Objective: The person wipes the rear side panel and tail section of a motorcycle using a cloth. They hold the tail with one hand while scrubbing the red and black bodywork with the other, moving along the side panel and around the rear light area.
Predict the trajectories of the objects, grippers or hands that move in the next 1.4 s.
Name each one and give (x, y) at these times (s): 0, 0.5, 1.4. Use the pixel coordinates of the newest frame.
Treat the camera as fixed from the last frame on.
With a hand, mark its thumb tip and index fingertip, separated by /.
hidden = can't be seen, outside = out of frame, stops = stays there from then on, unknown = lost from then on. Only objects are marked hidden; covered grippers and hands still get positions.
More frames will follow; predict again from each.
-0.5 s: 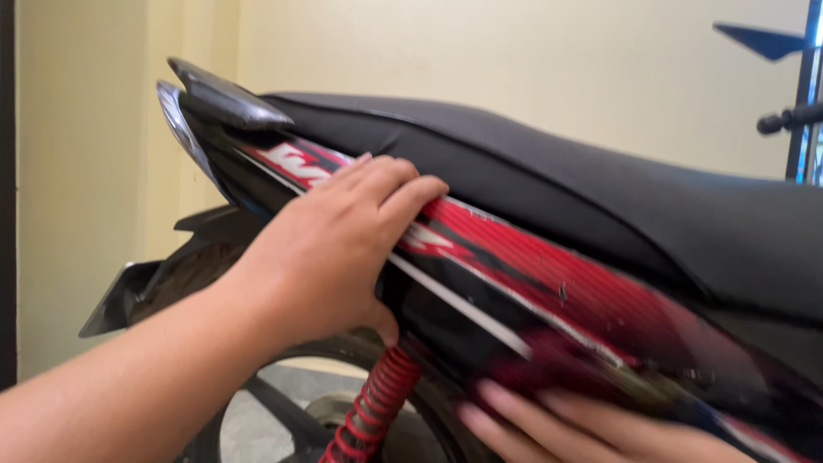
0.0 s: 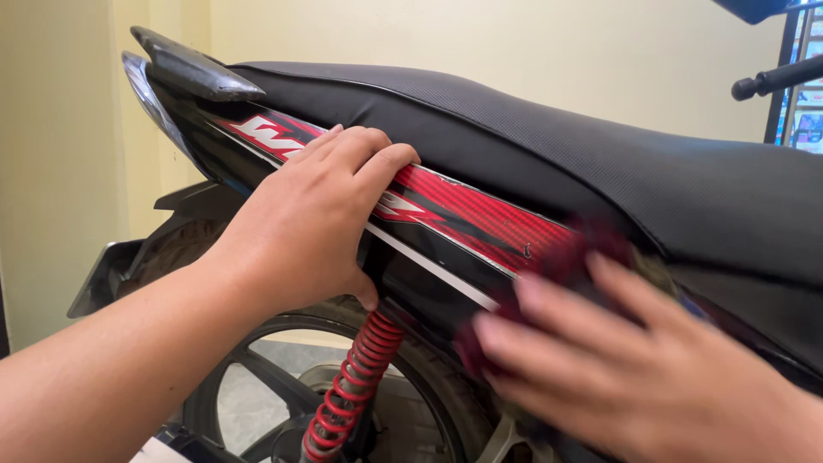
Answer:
dark red cloth: (559, 289) (564, 255) (612, 357)
right hand: (542, 398)/(485, 367) (509, 355)/(483, 273) (584, 457)/(510, 402)

